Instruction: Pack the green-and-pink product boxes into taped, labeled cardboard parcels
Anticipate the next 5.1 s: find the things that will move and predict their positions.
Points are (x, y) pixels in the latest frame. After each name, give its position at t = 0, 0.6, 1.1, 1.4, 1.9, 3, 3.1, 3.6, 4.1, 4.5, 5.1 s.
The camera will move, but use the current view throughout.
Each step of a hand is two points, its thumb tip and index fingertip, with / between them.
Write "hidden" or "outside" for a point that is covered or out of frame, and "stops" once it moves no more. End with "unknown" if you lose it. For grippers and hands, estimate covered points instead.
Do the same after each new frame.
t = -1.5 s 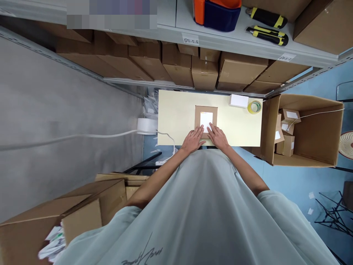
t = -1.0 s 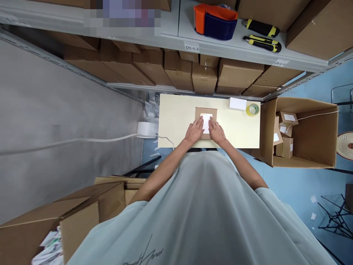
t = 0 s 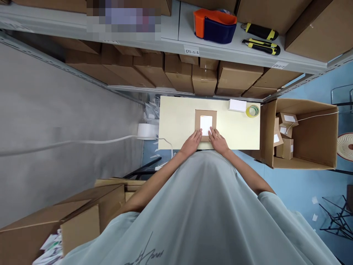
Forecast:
small taped cardboard parcel with white label: (206, 125) (205, 125) (206, 129) (205, 128) (205, 125) (194, 123) (193, 122) (207, 124) stops
left hand: (197, 140)/(203, 132) (203, 129)/(203, 119) (196, 146)/(202, 139) (200, 143)/(196, 130) (197, 123)/(197, 123) (184, 121)/(185, 117) (187, 120)/(185, 119) (199, 125)/(193, 119) (203, 133)/(199, 121) (203, 136)/(203, 124) (200, 134)/(190, 123)
right hand: (210, 139)/(208, 131) (207, 126)/(208, 118) (214, 145)/(212, 135) (212, 143)/(213, 133) (212, 122)/(214, 129) unknown

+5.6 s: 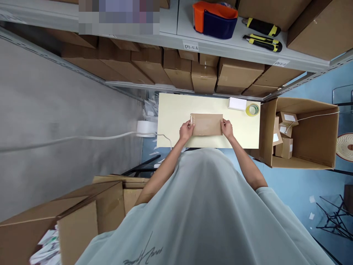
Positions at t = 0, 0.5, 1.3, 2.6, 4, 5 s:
left hand: (194, 124)/(191, 120) (203, 135)/(203, 124) (193, 126)/(192, 125) (199, 133)/(200, 121) (206, 139)/(206, 126) (205, 134)/(203, 123)
right hand: (221, 118)/(219, 121) (208, 133)/(207, 125) (220, 124)/(221, 121) (214, 131)/(217, 120) (207, 136)/(206, 126) (207, 132)/(208, 122)

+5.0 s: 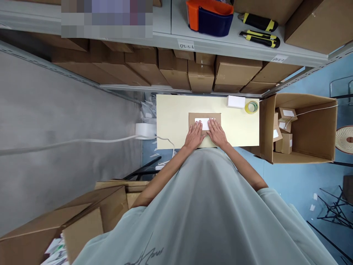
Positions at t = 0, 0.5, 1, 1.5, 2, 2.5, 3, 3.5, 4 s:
small taped cardboard parcel with white label: (205, 123) (207, 124) (211, 126) (241, 124) (278, 119) (279, 111) stops
left hand: (205, 134)/(203, 123) (201, 138)/(199, 126) (197, 136)/(195, 132) (244, 136)/(239, 132) (289, 127)/(288, 126) (278, 121)/(278, 121) (220, 187)/(223, 187) outside outside

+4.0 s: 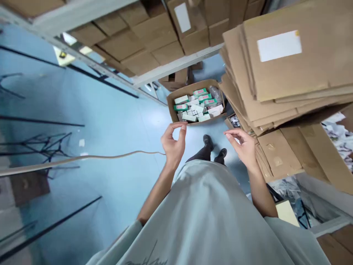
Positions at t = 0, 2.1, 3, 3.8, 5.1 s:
green-and-pink product box: hidden (174, 90) outside (246, 242) outside
right hand: (227, 134)/(225, 135) (183, 90)/(188, 94) outside (237, 252)/(232, 248) outside

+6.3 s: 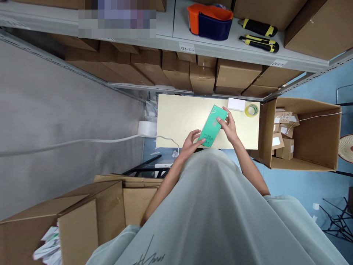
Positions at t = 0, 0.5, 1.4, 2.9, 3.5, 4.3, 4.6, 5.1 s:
green-and-pink product box: (212, 126) (209, 123) (209, 126) (196, 126) (158, 106) (161, 106) stops
left hand: (206, 140)/(202, 132) (207, 139)/(200, 133) (208, 142)/(200, 133) (197, 139)/(188, 128) (167, 120)/(157, 114) (146, 129)/(140, 121) (143, 164)/(134, 161) outside
right hand: (216, 117)/(222, 106) (215, 115)/(222, 104) (212, 118)/(218, 107) (197, 128)/(203, 111) (168, 113)/(173, 111) (169, 116)/(175, 115) (165, 133)/(169, 129) (117, 264)/(125, 245)

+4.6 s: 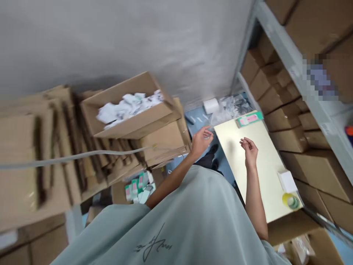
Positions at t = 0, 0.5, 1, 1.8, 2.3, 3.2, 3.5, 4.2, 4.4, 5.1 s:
large foldable cardboard carton with white label: (18, 162) (18, 162) (28, 151) (0, 137) (172, 103) (255, 160) (252, 163) (247, 167) (247, 167) (252, 166)
left hand: (210, 135)/(211, 128) (71, 210)/(81, 200) outside outside (24, 244)/(62, 207) (250, 145)/(248, 140) (249, 146)/(252, 139) (258, 157)/(256, 152) (253, 154)/(252, 154) (255, 156)/(257, 151)
right hand: (243, 140)/(243, 139) (151, 165)/(159, 160) outside/(13, 225) outside outside/(130, 246) (285, 195)/(284, 194) (276, 191)/(274, 189) (271, 195)/(267, 191) (274, 198)/(268, 197) (284, 190)/(286, 192)

